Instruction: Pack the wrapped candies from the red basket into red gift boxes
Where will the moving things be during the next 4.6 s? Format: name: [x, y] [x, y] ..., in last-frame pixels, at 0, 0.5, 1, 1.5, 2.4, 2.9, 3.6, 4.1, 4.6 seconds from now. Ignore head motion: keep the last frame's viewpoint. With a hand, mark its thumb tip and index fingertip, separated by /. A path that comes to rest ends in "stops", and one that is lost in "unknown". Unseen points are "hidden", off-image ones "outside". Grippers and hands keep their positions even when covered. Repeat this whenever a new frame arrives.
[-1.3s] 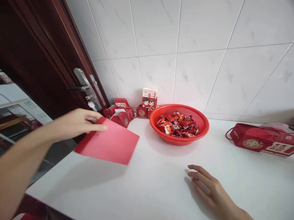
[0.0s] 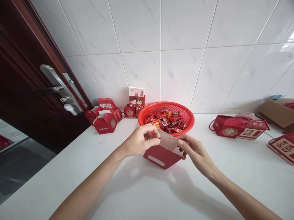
red gift box with window: [163, 152] [167, 156] [166, 156] [167, 161] [168, 161] [166, 163] stops
yellow, red and white candy packet: [157, 125] [157, 125] [157, 125] [157, 125] [157, 125] [157, 125] [159, 123] [161, 116] [162, 117]
left hand: [161, 140]/[157, 141] [163, 140]/[164, 136] [163, 138]/[161, 141] [147, 151]/[162, 140] [158, 151]/[167, 143] [149, 121]/[151, 121] [157, 129]/[161, 121] [160, 118]/[159, 118] [155, 133]/[162, 132]
right hand: [177, 139]/[176, 147] [176, 134]/[183, 147] [172, 135]/[175, 144] [183, 153]/[173, 147] [176, 153]/[171, 139] [180, 132]/[185, 143] [176, 155]/[180, 157] [172, 152]/[179, 156] [173, 151]/[180, 156]

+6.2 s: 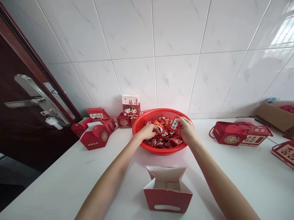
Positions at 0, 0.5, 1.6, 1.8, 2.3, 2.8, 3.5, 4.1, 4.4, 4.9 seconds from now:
red candy packet with round white emblem: hidden [156, 138] [162, 129] [166, 124] [170, 122] stops
red candy packet with white print: hidden hidden hidden hidden hidden hidden hidden hidden [153, 138] [153, 127]
left hand: [154, 135]/[159, 135] [151, 143]/[159, 142] [162, 136]/[165, 124] [155, 124]/[158, 120] [152, 126]/[155, 122] [148, 123]/[155, 120] [150, 124]/[152, 126] [153, 141]/[146, 136] [154, 143]/[152, 133] [151, 131]/[156, 126]
right hand: [176, 119]/[179, 122] [174, 119]/[177, 121] [164, 127]/[166, 127] [167, 121]/[170, 123] [172, 118]/[175, 119] stops

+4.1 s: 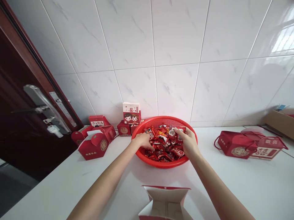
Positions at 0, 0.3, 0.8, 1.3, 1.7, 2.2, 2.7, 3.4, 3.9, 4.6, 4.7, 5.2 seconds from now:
red candy packet with rectangular white label: [180, 133] [180, 133] [181, 133] [181, 134] [181, 133] [181, 133] [181, 133] [182, 134] [179, 135] [182, 131] [184, 131] [213, 139]
red candy packet with round white emblem: [172, 133] [172, 133] [172, 133] [172, 133] [172, 133] [172, 133] [172, 133] [174, 132] [171, 137] [175, 136] [176, 137] [201, 158]
small orange-red candy packet: hidden hidden hidden hidden hidden hidden hidden [164, 136] [164, 134] [167, 135] [167, 136] [192, 154]
red and white patterned candy packet: hidden hidden hidden hidden hidden hidden hidden hidden [158, 142] [155, 146] [156, 147] [156, 149]
red candy packet with white print: hidden [154, 148] [154, 136] [154, 133] [151, 134] stops
left hand: [154, 152]/[147, 146] [155, 154]/[153, 143] [152, 141]/[157, 135] [157, 140]/[160, 129] [152, 130]/[157, 127] [156, 137]/[151, 140] [158, 148]/[153, 148] [163, 136]/[160, 139] [164, 133]/[161, 139] [156, 140]/[163, 132] [157, 144]/[164, 131] [156, 155]/[160, 144]
right hand: [173, 127]/[177, 130] [174, 127]/[176, 129] [174, 127]/[176, 129] [174, 128]/[177, 129] [174, 128]/[177, 128] [174, 127]/[177, 129] [174, 128]/[177, 129] [175, 127]/[176, 127] [171, 131]/[173, 130] [175, 129]/[177, 130] [175, 129]/[178, 130] [205, 142]/[206, 139]

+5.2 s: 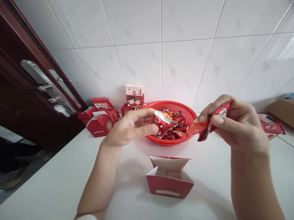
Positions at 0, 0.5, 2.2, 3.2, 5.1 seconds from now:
red gift box with window: [170, 178] [170, 178] [167, 176] [167, 178] [172, 169]
red candy packet with rectangular white label: [221, 114] [211, 211] [198, 142] [179, 152] [200, 152]
red candy packet with round white emblem: [205, 131] hidden [186, 164] [171, 170] [172, 182]
small orange-red candy packet: [197, 128] [200, 208] [174, 162] hidden hidden
red and white patterned candy packet: [162, 124] [172, 166] [152, 159] hidden [162, 172]
left hand: [163, 128]/[165, 121] [172, 173]/[180, 162] [161, 165]/[167, 165] [159, 169]/[160, 167] [170, 174]/[173, 167]
right hand: [212, 116]/[212, 115] [205, 210]/outside [181, 152]/[182, 151] [171, 158]/[178, 159] [186, 139]/[185, 146]

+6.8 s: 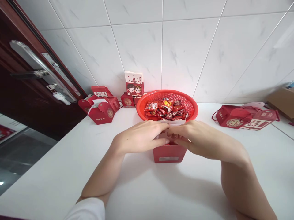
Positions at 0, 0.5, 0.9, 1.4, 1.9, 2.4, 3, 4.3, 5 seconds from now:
red gift box with window: [169, 148] [168, 142] [167, 141] [171, 134] [173, 122] [172, 120] [170, 119] [170, 122] [168, 133]
left hand: [169, 139]/[172, 139] [164, 142]/[169, 135] [159, 139]/[164, 117] [156, 118]/[159, 111] [160, 101]/[156, 103] [152, 103]/[149, 95] [155, 95]/[152, 88] [161, 100]/[162, 94] [163, 105]/[163, 104]
right hand: [178, 136]/[175, 145] [182, 136]/[176, 133] [183, 137]/[181, 133] [196, 119]/[182, 119] [200, 107]/[202, 107] [196, 112]/[192, 114] [186, 102]/[182, 106] [182, 100]/[181, 106] [182, 112]/[176, 106]

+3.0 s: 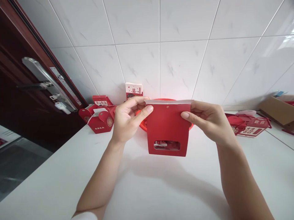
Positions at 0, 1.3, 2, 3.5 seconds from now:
red gift box with window: [168, 128] [169, 131] [167, 142] [168, 134]
left hand: [154, 107]/[151, 100] [159, 110]/[160, 105] [162, 115]/[162, 113] [162, 113]/[162, 116]
right hand: [181, 112]/[178, 116] [179, 111]/[178, 116] [179, 122]/[174, 115] [177, 116]/[174, 119]

